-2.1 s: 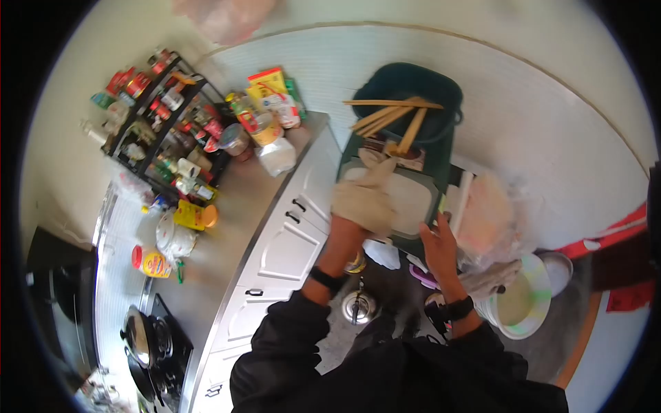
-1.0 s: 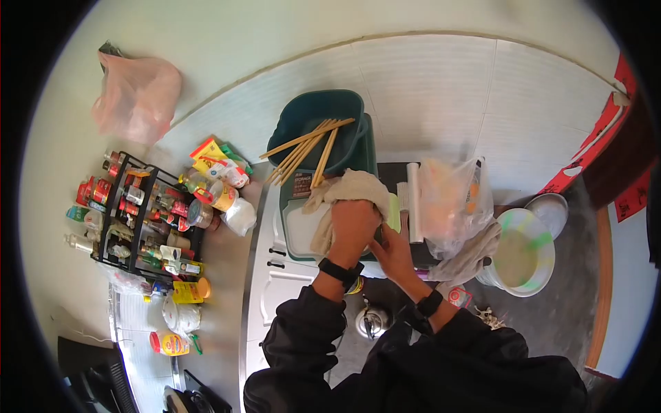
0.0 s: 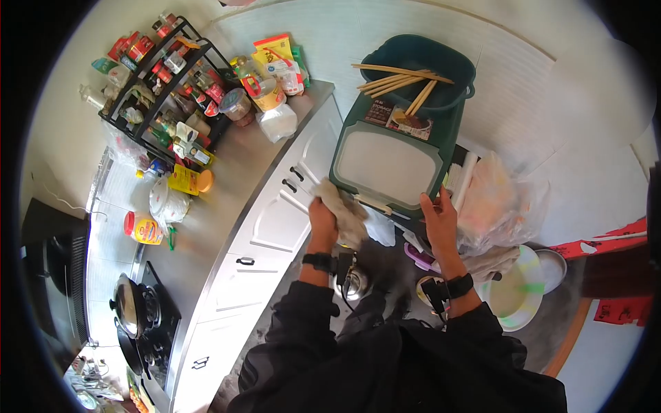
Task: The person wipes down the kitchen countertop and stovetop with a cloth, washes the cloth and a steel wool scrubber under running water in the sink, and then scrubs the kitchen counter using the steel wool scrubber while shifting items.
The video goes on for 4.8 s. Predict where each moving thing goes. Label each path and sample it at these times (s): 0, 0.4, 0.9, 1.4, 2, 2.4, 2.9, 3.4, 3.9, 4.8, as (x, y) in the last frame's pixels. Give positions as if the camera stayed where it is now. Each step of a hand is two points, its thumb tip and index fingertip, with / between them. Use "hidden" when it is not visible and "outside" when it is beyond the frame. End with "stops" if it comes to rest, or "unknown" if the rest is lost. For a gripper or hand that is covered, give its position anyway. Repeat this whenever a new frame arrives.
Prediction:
beige cleaning cloth: (344, 213) (363, 277) (332, 286) (360, 296) (374, 342) (347, 354) (341, 360) (287, 321) (269, 335) (178, 300)
left hand: (329, 191)/(335, 189) (358, 267)/(364, 263) (329, 276)/(331, 279) (363, 282)/(360, 290) (371, 336)/(369, 334) (351, 344)/(350, 343) (336, 357)/(337, 352) (287, 318)/(289, 317) (267, 329)/(268, 331) (170, 303)/(174, 299)
right hand: (422, 195)/(435, 180) (436, 209)/(446, 195) (470, 331)/(472, 328) (419, 395)/(418, 394) outside outside outside (377, 404)/(379, 401) (381, 378)/(381, 375) (364, 354)/(365, 355)

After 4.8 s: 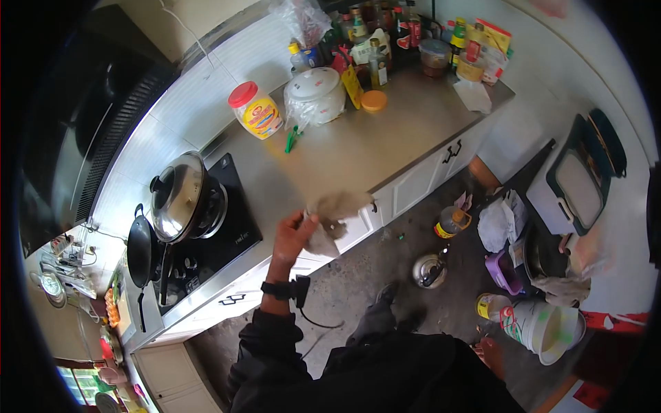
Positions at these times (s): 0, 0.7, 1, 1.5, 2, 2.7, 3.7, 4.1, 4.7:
beige cleaning cloth: (333, 217) (376, 151) (375, 163) (447, 121) (400, 133) (317, 140) (379, 131) (391, 139) (445, 104)
left hand: (316, 217)/(318, 214) (379, 183)/(381, 170) (371, 196)/(377, 186) (449, 136)/(455, 129) (389, 154)/(393, 142) (316, 160)/(312, 152) (370, 130)/(369, 122) (383, 149)/(383, 135) (453, 109)/(449, 97)
right hand: (482, 341)/(479, 343) (467, 288)/(465, 290) (474, 307)/(472, 307) (459, 282)/(457, 280) (455, 283)/(453, 283) (459, 276)/(457, 276) (442, 269)/(440, 270) (446, 287)/(444, 289) (439, 304)/(435, 308)

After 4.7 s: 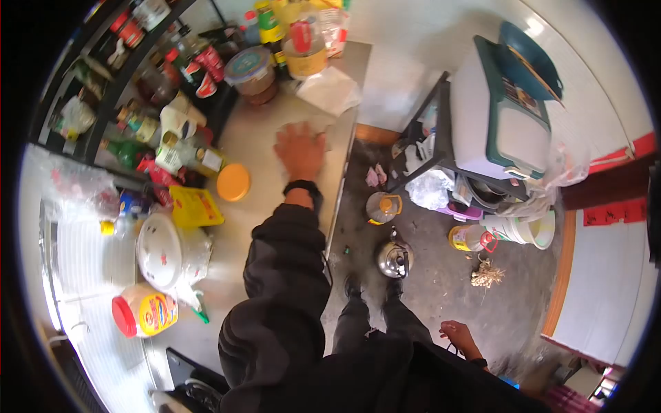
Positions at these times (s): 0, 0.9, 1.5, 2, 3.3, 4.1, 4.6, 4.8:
beige cleaning cloth: (307, 137) (256, 353) (172, 334) (205, 340) (285, 411) outside outside outside
left hand: (322, 137)/(305, 124) (260, 359)/(241, 355) (171, 336)/(162, 335) (217, 345)/(201, 343) outside outside outside outside
right hand: (443, 324)/(442, 325) (426, 288)/(425, 288) (409, 316)/(409, 312) (391, 296)/(392, 294) (386, 294)/(386, 291) (345, 378)/(346, 368) (334, 388)/(335, 380) (326, 405)/(329, 397)

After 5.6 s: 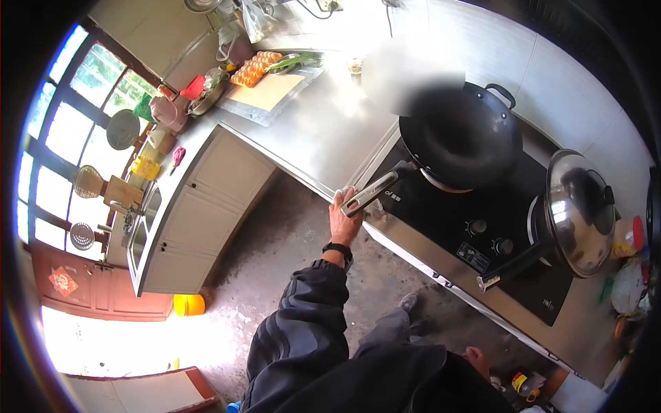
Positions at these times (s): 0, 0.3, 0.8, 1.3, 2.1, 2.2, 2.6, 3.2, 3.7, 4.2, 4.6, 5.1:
beige cleaning cloth: (352, 200) (353, 202) (376, 145) (377, 186) (494, 287) (512, 300) (555, 334) (577, 300) (583, 297) (591, 237) (592, 253) (586, 341)
left hand: (360, 211)/(358, 199) (360, 215)/(360, 202) (371, 152)/(371, 145) (358, 202)/(360, 190) (487, 302)/(491, 297) (503, 315)/(508, 309) (555, 338)/(555, 333) (570, 310)/(582, 289) (569, 307)/(579, 292) (593, 235)/(594, 219) (589, 260)/(592, 243) (575, 354)/(584, 340)
right hand: (468, 350)/(466, 349) (464, 346)/(462, 345) (422, 334)/(423, 336) (407, 333)/(409, 335) (420, 411)/(417, 409) outside/(417, 412) outside outside outside outside outside outside

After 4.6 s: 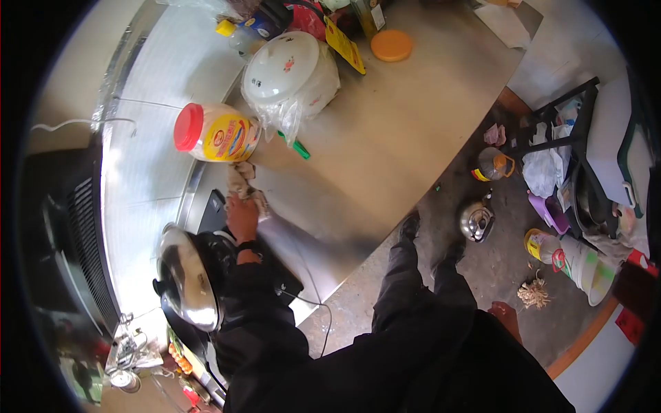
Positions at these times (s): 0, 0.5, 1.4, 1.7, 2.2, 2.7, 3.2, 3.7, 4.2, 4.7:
beige cleaning cloth: (246, 189) (353, 205) (492, 94) (540, 302) (478, 408) (448, 412) outside outside outside outside
left hand: (251, 200)/(235, 192) (372, 225)/(350, 209) (501, 107)/(494, 86) (537, 287)/(532, 285) (518, 356)/(513, 342) (540, 369)/(534, 357) (562, 368)/(556, 358) (545, 406)/(542, 397) outside unknown
right hand: (493, 307)/(492, 305) (522, 307)/(519, 304) (521, 331)/(522, 324) (524, 326)/(545, 315) (474, 411)/(476, 404) outside/(444, 411) outside outside outside outside

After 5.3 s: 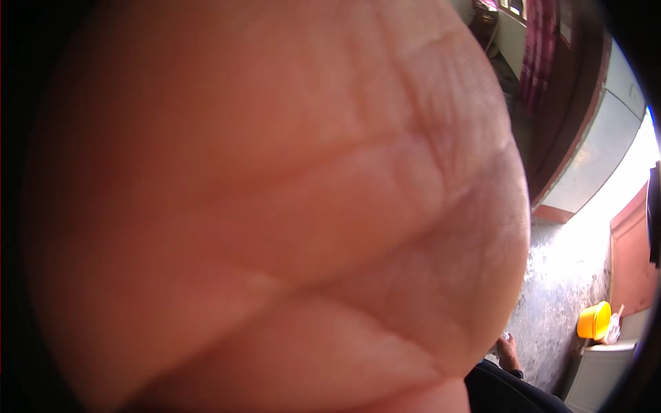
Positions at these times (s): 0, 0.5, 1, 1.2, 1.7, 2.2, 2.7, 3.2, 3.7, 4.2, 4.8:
beige cleaning cloth: (505, 337) (504, 328) (503, 320) (503, 322) (504, 324) (491, 325) (486, 320) (489, 318) (489, 323) stops
left hand: (198, 194)/(274, 79) (220, 156)/(277, 80) (263, 125)/(311, 70) (266, 121)/(316, 65) (294, 114)/(344, 61) (447, 115)/(477, 98) (441, 102)/(471, 88) unknown
right hand: (495, 335)/(496, 330) (487, 326)/(490, 320) (492, 319)/(497, 315) (491, 321)/(494, 316) (494, 325)/(495, 320) (491, 324)/(494, 322) (485, 320)/(487, 319) (485, 321)/(486, 318) (485, 326)/(486, 324) stops

